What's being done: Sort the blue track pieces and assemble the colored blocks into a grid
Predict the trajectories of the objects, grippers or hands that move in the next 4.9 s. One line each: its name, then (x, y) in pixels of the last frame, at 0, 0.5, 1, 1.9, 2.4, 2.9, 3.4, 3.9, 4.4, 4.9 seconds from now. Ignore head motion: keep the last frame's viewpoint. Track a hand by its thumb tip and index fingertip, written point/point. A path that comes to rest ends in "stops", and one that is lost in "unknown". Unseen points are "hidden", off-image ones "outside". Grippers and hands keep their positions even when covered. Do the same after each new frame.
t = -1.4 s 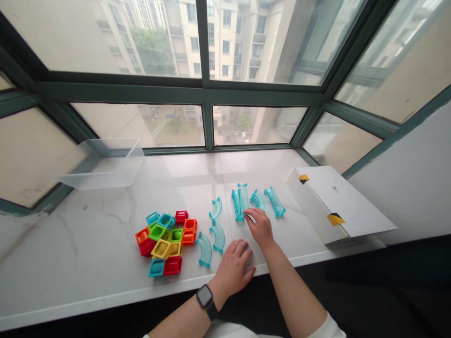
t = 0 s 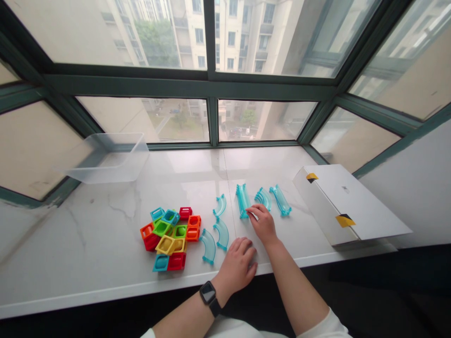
curved blue track piece: (209, 246) (209, 246) (209, 246) (209, 246) (211, 244) (212, 245) (229, 243) (228, 237) (223, 245) (236, 244)
left hand: (255, 265)/(259, 253) (255, 265)/(259, 253) (255, 265)/(259, 254) (208, 268)/(209, 255) (212, 260)/(209, 247) (214, 267)/(205, 247) (226, 272)/(226, 252) (226, 253)/(223, 262) (220, 236)/(216, 232) (225, 236)/(221, 243)
right hand: (250, 211)/(245, 210) (250, 211)/(245, 210) (251, 214)/(247, 209) (232, 252)/(227, 240) (230, 256)/(224, 245) (230, 256)/(226, 244) (226, 260)/(224, 259) (229, 257)/(229, 266) (228, 266)/(229, 272) (252, 255)/(247, 248)

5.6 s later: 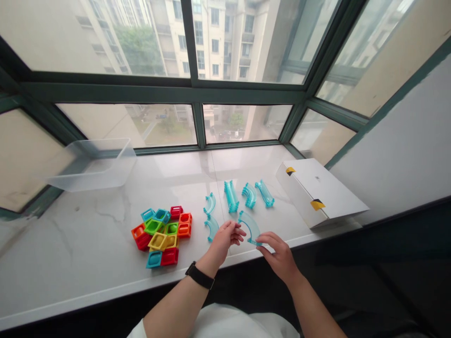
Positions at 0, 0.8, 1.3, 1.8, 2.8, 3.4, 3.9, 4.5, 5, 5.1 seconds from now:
curved blue track piece: (251, 226) (258, 189) (250, 191) stops
curved blue track piece: (213, 228) (213, 228) (213, 228) (213, 228) (213, 228) (213, 228) (213, 228) (213, 228) (213, 228) (208, 236)
left hand: (237, 222)/(238, 228) (254, 232)/(256, 225) (253, 231)/(256, 228) (252, 231)/(256, 228) (252, 231)/(256, 228) (252, 231)/(256, 228) (252, 231)/(255, 228) (242, 259)/(249, 249) (204, 242)/(200, 236) (205, 240)/(201, 235)
right hand: (260, 245)/(257, 242) (260, 201)/(259, 199) (255, 200)/(253, 197) (254, 201)/(251, 198) (256, 202)/(254, 196) (256, 203)/(255, 197) (258, 207)/(259, 201) (244, 226)/(243, 227) (217, 236)/(219, 238) (217, 237)/(218, 240)

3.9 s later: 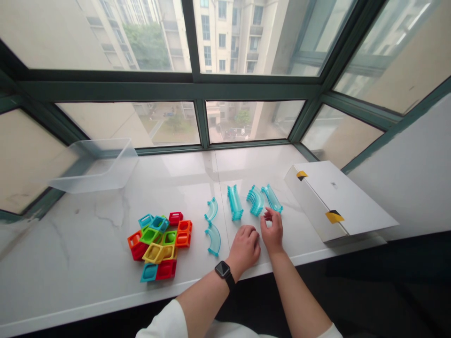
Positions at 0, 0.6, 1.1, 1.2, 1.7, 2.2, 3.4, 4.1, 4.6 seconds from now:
curved blue track piece: (214, 239) (214, 239) (214, 239) (210, 245) (211, 248) (214, 251) (217, 259) (217, 244) (211, 252)
left hand: (257, 242)/(261, 240) (245, 275)/(253, 264) (203, 254)/(200, 246) (204, 252)/(201, 245) (209, 254)/(204, 244) (205, 252)/(205, 243) (201, 252)/(204, 245) (208, 259)/(211, 253) (208, 252)/(207, 248)
right hand: (264, 216)/(266, 209) (249, 237)/(247, 237) (219, 246)/(221, 248) (219, 248)/(219, 250) (217, 259)/(218, 262) (223, 258)/(218, 256) (226, 255)/(222, 256) (224, 252)/(223, 243) (215, 264)/(213, 253)

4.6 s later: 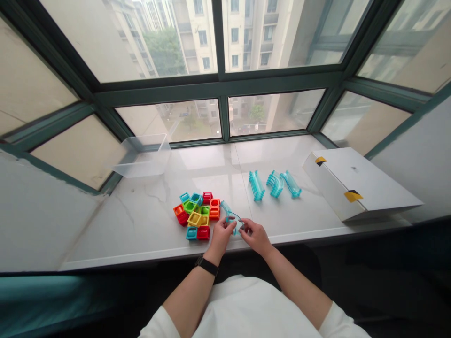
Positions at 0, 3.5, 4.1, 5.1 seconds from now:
curved blue track piece: (237, 223) (276, 178) stops
right hand: (241, 231)/(239, 222) (281, 186)/(278, 182) (281, 187)/(277, 183) (287, 208)/(288, 199)

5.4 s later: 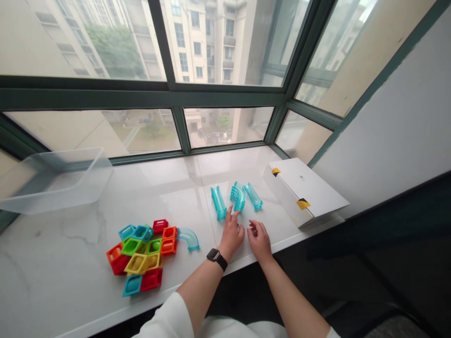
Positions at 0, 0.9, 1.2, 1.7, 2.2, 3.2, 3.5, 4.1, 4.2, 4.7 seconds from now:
curved blue track piece: (190, 237) (190, 237) (191, 243) (196, 236) (195, 237) (207, 244) (210, 244) (224, 233) (232, 232) (258, 201)
left hand: (240, 227)/(241, 212) (189, 263)/(191, 272) (189, 259)/(191, 262) (190, 254)/(187, 243) (198, 251)/(201, 251) (208, 253)/(204, 261) (204, 256)/(205, 257) (225, 251)/(228, 249) (232, 251)/(235, 246) (243, 240)/(247, 233)
right hand: (250, 229)/(249, 222) (200, 243)/(201, 233) (204, 243)/(201, 233) (208, 244)/(206, 235) (202, 256)/(202, 247) (206, 237)/(209, 247) (211, 233)/(212, 244) (229, 257)/(225, 248) (237, 254)/(233, 247) (261, 221)/(259, 217)

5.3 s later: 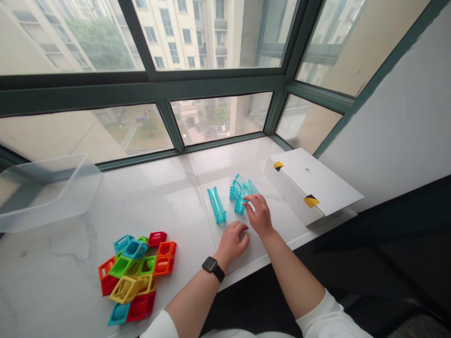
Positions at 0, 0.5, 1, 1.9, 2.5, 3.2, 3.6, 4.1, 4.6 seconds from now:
yellow square block: (124, 289) (124, 289) (124, 289) (124, 289) (124, 289) (124, 289) (128, 289) (154, 278) (150, 288)
cluster of colored blocks: (137, 275) (137, 275) (137, 275) (137, 275) (137, 275) (137, 275) (137, 275) (152, 265) (150, 268)
left hand: (245, 234)/(249, 232) (245, 234)/(249, 233) (245, 235)/(249, 233) (244, 234)/(249, 233) (245, 229)/(244, 238) (161, 307)/(167, 299) (138, 293)/(121, 281) (159, 283)/(149, 272) (144, 290)/(147, 273)
right hand: (246, 202)/(242, 199) (245, 202)/(241, 197) (244, 202)/(240, 197) (245, 203)/(242, 193) (248, 233)/(246, 225) (215, 252)/(213, 250) (211, 247)/(208, 247) stops

